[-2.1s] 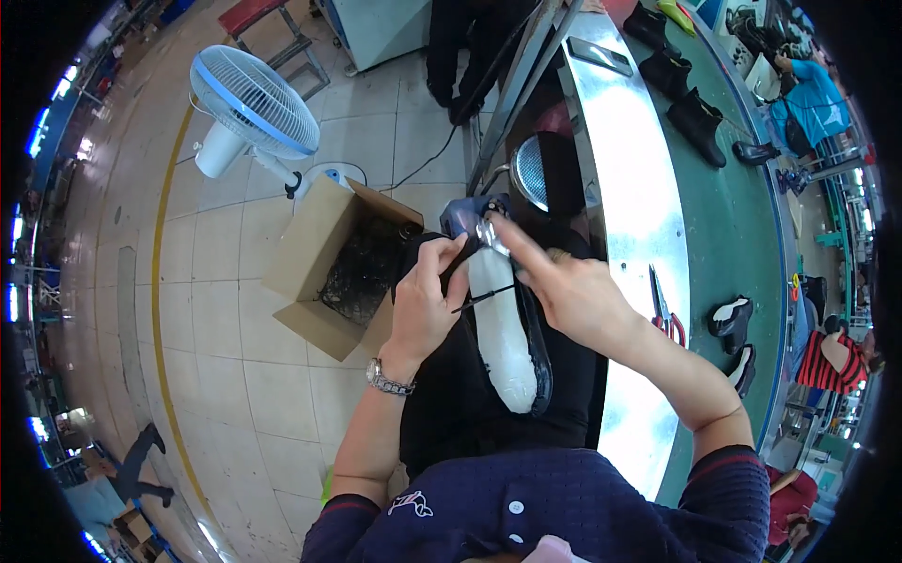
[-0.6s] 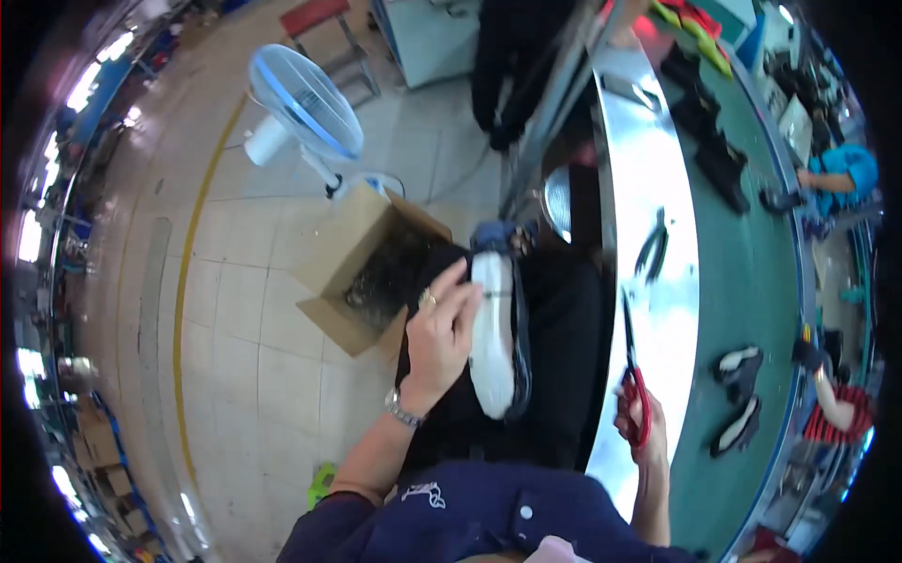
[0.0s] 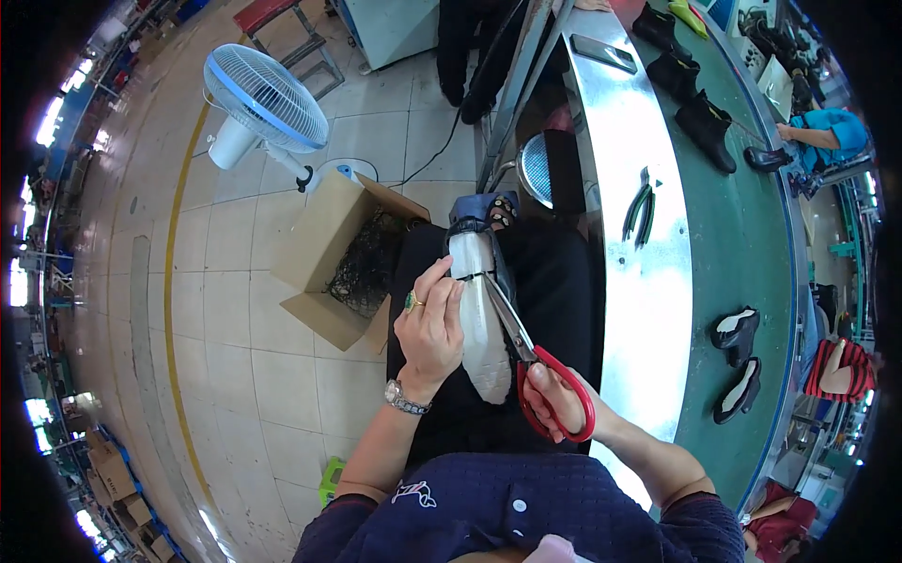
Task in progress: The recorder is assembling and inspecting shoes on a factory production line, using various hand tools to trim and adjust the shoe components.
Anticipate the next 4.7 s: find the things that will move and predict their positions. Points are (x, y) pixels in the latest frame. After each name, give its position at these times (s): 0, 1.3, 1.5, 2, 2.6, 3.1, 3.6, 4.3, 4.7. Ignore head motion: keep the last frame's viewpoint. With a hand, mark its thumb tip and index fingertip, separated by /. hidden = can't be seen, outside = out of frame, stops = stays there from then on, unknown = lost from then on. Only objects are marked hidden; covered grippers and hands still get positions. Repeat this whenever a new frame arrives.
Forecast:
black shoe with white insole: (482, 312) (556, 245) (537, 224) (528, 224) (540, 229) (541, 236) (530, 242) (537, 236) (544, 233)
green-handled lasting pliers: (641, 205) (637, 201) (643, 195) (609, 236) (607, 243) (595, 246) (601, 218) (589, 181) (582, 193)
red-handled scissors: (534, 358) (674, 315) stops
left hand: (453, 283)/(452, 283) (569, 238)/(562, 209) (560, 195)/(553, 181) (550, 186)/(530, 172) (542, 263)/(534, 172) (541, 268)/(550, 206) (545, 265)/(551, 216) (542, 263)/(549, 216) (544, 258)/(547, 222)
right hand: (538, 360)/(541, 414) (625, 198)/(653, 196) (635, 195)/(648, 196) (612, 249)/(595, 202) (600, 264)/(585, 202) (587, 277)/(589, 225) (603, 235)/(597, 185) (591, 231)/(594, 169) (582, 242)/(591, 172)

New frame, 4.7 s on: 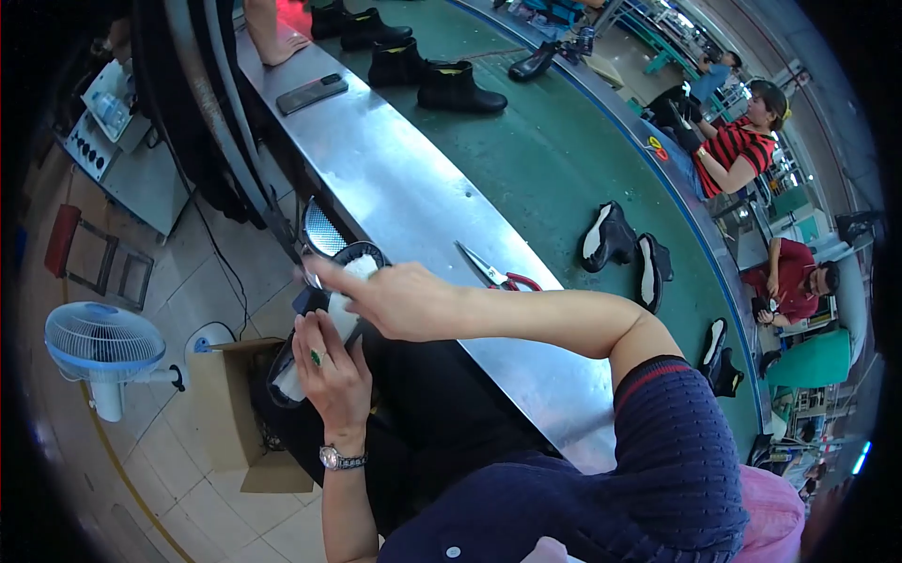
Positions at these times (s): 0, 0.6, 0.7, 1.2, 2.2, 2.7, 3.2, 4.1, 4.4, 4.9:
black shoe with white insole: (331, 321) (333, 322) (334, 323) (325, 329) (323, 357) (316, 429) (334, 419) (342, 409) stops
green-handled lasting pliers: (320, 276) (323, 284) (314, 271) (315, 314) (313, 274) (311, 413) (331, 447) (317, 439) (276, 394) (307, 408)
left hand: (351, 337)/(323, 313) (346, 352)/(309, 317) (346, 351)/(314, 319) (339, 354)/(318, 332) (331, 395)/(280, 353) (307, 451)/(301, 444) (336, 455)/(329, 449) (323, 419)/(313, 385) (321, 419)/(310, 382) (332, 425)/(312, 384)
right hand: (356, 310)/(315, 250) (371, 303)/(305, 260) (368, 309)/(302, 269) (368, 333)/(295, 302) (352, 298)/(285, 256) (358, 422)/(295, 394) (370, 427)/(323, 432) (349, 443)/(282, 430) (317, 385)/(255, 384) (346, 406)/(281, 402)

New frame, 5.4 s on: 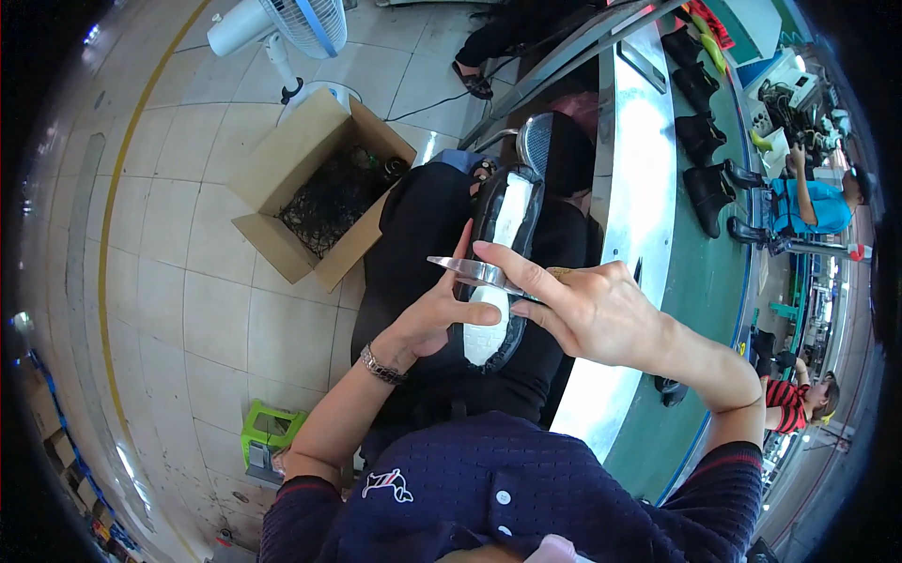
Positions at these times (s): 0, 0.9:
green-handled lasting pliers: (496, 279) (499, 322)
left hand: (497, 315)/(475, 234) (480, 288)/(464, 237)
right hand: (528, 310)/(491, 247) (557, 334)/(491, 295)

